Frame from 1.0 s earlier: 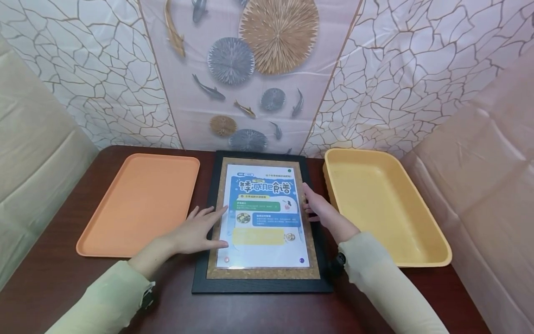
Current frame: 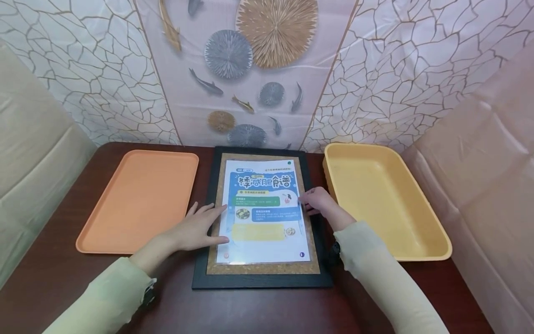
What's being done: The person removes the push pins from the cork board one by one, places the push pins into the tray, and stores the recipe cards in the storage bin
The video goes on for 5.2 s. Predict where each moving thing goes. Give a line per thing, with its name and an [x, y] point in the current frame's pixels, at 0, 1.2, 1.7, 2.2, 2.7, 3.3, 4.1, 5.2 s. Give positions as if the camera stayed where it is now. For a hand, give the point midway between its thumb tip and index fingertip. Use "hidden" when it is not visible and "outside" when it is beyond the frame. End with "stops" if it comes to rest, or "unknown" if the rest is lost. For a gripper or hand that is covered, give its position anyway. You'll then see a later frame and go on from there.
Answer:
pink push pin: [226, 255] [226, 254] [226, 254] [227, 252] [206, 203] [176, 174] [173, 176] [172, 174]
left hand: [234, 221] [233, 255] [232, 254] [232, 250] [211, 203] [183, 175] [178, 177] [232, 173]

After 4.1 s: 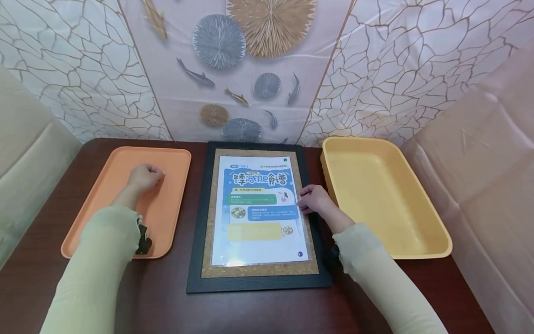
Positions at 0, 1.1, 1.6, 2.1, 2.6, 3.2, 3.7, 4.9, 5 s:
dark blue push pin: [300, 254] [300, 254] [300, 254] [300, 254] [299, 252] [299, 253] [298, 253] [247, 197] [243, 194]
left hand: [169, 175] [226, 171] [278, 219] [299, 243] [304, 252] [303, 252] [302, 252] [253, 198] [248, 194]

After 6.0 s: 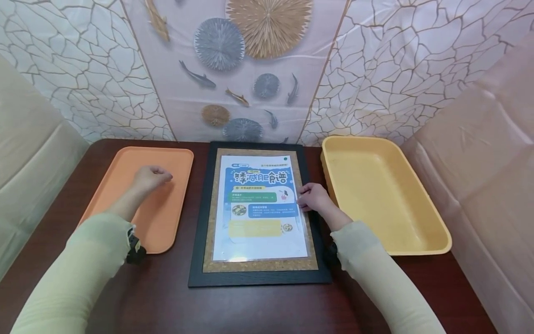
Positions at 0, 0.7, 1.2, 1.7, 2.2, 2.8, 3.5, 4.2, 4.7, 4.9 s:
left hand: [178, 177] [170, 182] [170, 183] [171, 172] [211, 144] [268, 144] [289, 154] [289, 158] [290, 157] [286, 153]

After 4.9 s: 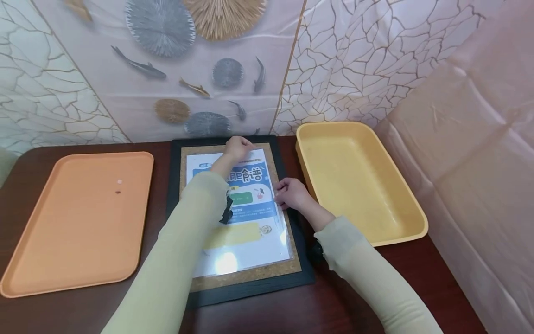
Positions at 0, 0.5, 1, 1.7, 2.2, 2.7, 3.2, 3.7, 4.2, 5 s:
green push pin: [253, 147] [240, 149] [231, 155] [208, 164] [191, 172] [172, 186] [162, 190] [151, 192] [144, 196] [110, 205]
laminated recipe card: [236, 207] [236, 207] [236, 207] [236, 207] [236, 207] [235, 207] [242, 199] [343, 162] [352, 174] [363, 188]
left hand: [258, 147] [247, 148] [238, 156] [215, 163] [198, 171] [179, 182] [170, 187] [159, 187] [152, 191] [122, 200]
right hand: [279, 193] [279, 192] [280, 192] [279, 193] [280, 194] [279, 194] [290, 183] [386, 160] unknown

